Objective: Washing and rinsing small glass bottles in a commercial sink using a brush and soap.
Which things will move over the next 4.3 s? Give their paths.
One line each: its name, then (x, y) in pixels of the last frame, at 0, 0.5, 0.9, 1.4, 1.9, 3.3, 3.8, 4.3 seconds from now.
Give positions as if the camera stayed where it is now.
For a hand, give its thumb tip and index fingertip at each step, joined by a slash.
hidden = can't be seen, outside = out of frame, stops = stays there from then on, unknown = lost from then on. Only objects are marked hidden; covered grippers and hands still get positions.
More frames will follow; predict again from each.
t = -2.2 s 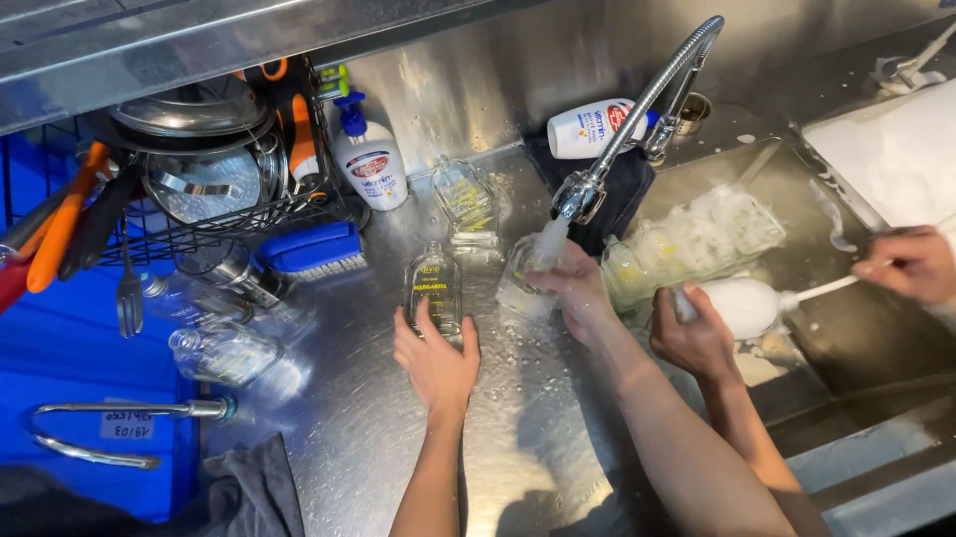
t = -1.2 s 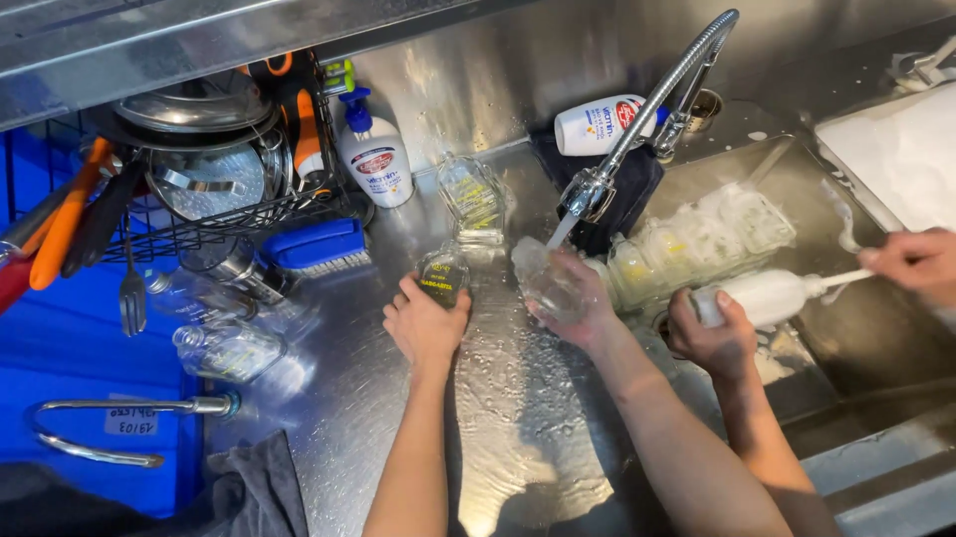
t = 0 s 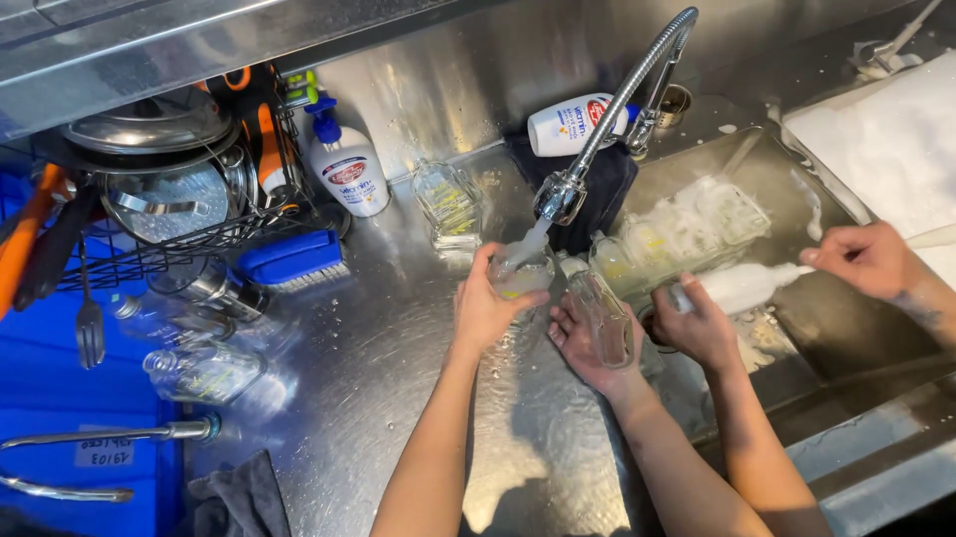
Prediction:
small flat glass bottle with yellow lettering: (521, 268) (508, 276) (518, 261) (520, 267) (473, 277) (432, 311) (417, 352) (260, 411)
small flat glass bottle with yellow lettering: (597, 313) (524, 279) (535, 265) (535, 270) (507, 284) (474, 309) (458, 347) (288, 429)
left hand: (553, 295)/(504, 249) (482, 251)/(479, 256) (544, 290)/(516, 232) (547, 293)/(514, 233) (455, 265)/(492, 273) (389, 307)/(448, 300) (394, 349)/(446, 322) (294, 432)/(208, 415)
right hand: (610, 295)/(577, 294) (523, 232)/(523, 226) (578, 249)/(541, 241) (586, 254)/(547, 253) (562, 259)/(538, 256) (510, 289)/(525, 274) (529, 259)/(499, 259) (511, 272)/(491, 264)

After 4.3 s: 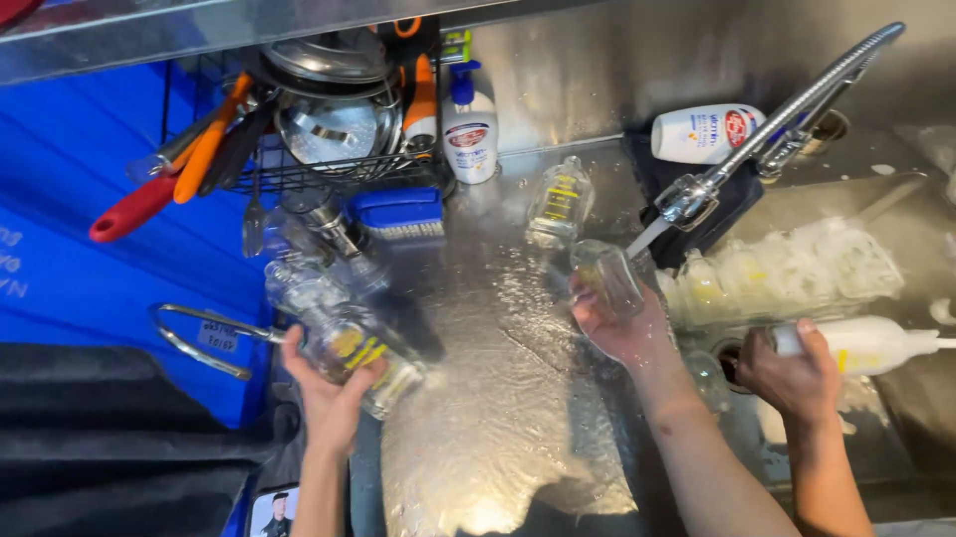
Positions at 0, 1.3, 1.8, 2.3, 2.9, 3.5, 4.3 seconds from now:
small flat glass bottle with yellow lettering: (341, 340) (308, 315) stops
small flat glass bottle with yellow lettering: (366, 362) (313, 339) stops
small flat glass bottle with yellow lettering: (560, 203) (560, 203) (557, 203) (605, 244) (615, 282) (617, 278) (619, 272)
small flat glass bottle with yellow lettering: (606, 280) (623, 288) (547, 266) (544, 243) (541, 270) (544, 361) (566, 371)
left hand: (379, 365)/(309, 330) (555, 317)/(538, 291) (539, 239)/(565, 252) (536, 237)/(576, 250) (534, 247)/(567, 268) (555, 358)/(514, 320) (583, 327)/(578, 315)
right hand: (608, 269)/(590, 257) (629, 278)/(630, 255) (552, 190)/(555, 175) (563, 274)/(591, 225) (587, 283)/(614, 262) (613, 274)/(641, 245) (630, 249)/(599, 255)

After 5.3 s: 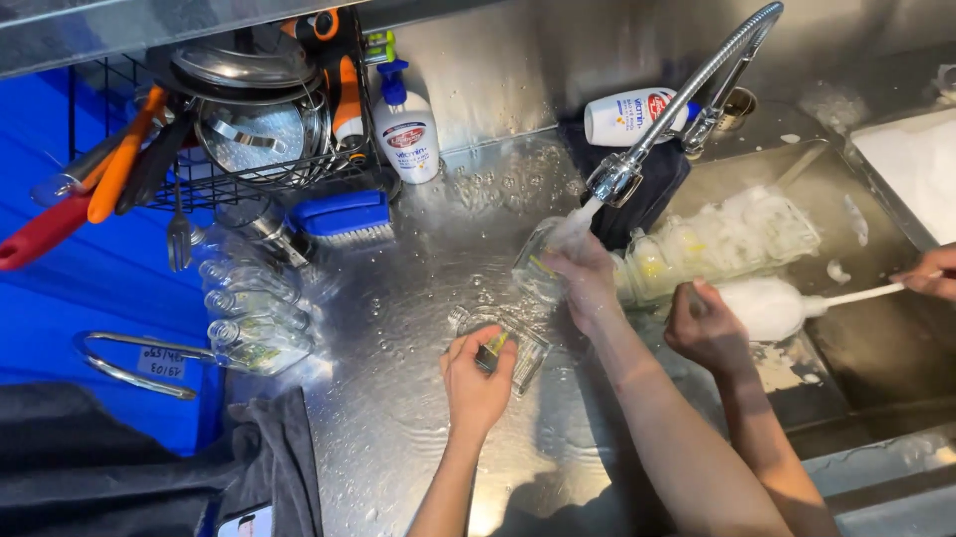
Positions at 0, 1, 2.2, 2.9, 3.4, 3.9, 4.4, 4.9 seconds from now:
small flat glass bottle with yellow lettering: (550, 257) (544, 253) (541, 260) (565, 255) (567, 288) (503, 303) (481, 325) (478, 343)
small flat glass bottle with yellow lettering: (505, 346) (536, 331) (455, 284) (533, 245) (538, 278) (463, 293) (439, 312) (437, 336)
left hand: (512, 348)/(499, 333) (522, 299)/(507, 285) (449, 289)/(423, 267) (526, 261)/(498, 250) (558, 256)/(512, 248) (453, 265)/(495, 273) (431, 277)/(493, 279) (412, 314)/(469, 312)
right hand: (534, 258)/(558, 226) (558, 225)/(585, 211) (551, 239)/(582, 217) (583, 217)/(592, 209) (547, 232)/(550, 237) (738, 285)/(728, 291) (766, 283)/(751, 282) (681, 313)/(667, 317)

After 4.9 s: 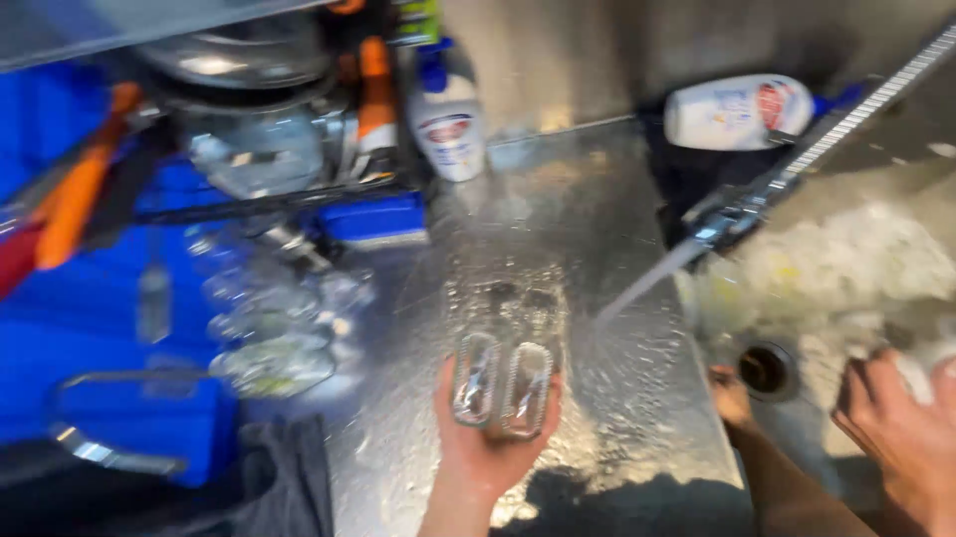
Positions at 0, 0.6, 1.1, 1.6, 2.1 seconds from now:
small flat glass bottle with yellow lettering: (524, 388) (471, 485) (340, 434) (277, 422) (303, 441)
small flat glass bottle with yellow lettering: (476, 377) (419, 481) (309, 427) (263, 403) (288, 398)
soapy small glass bottle: hidden (733, 358) (731, 303) (635, 281) (631, 284)
left hand: (449, 355)/(516, 355) (399, 456)/(487, 456) (349, 454)/(248, 412) (300, 439)/(187, 404) (267, 373)/(232, 372)
right hand: (765, 353)/(745, 355) (709, 377)/(714, 372) (912, 323)/(895, 368) (591, 308)/(693, 271) (584, 305)/(672, 274)

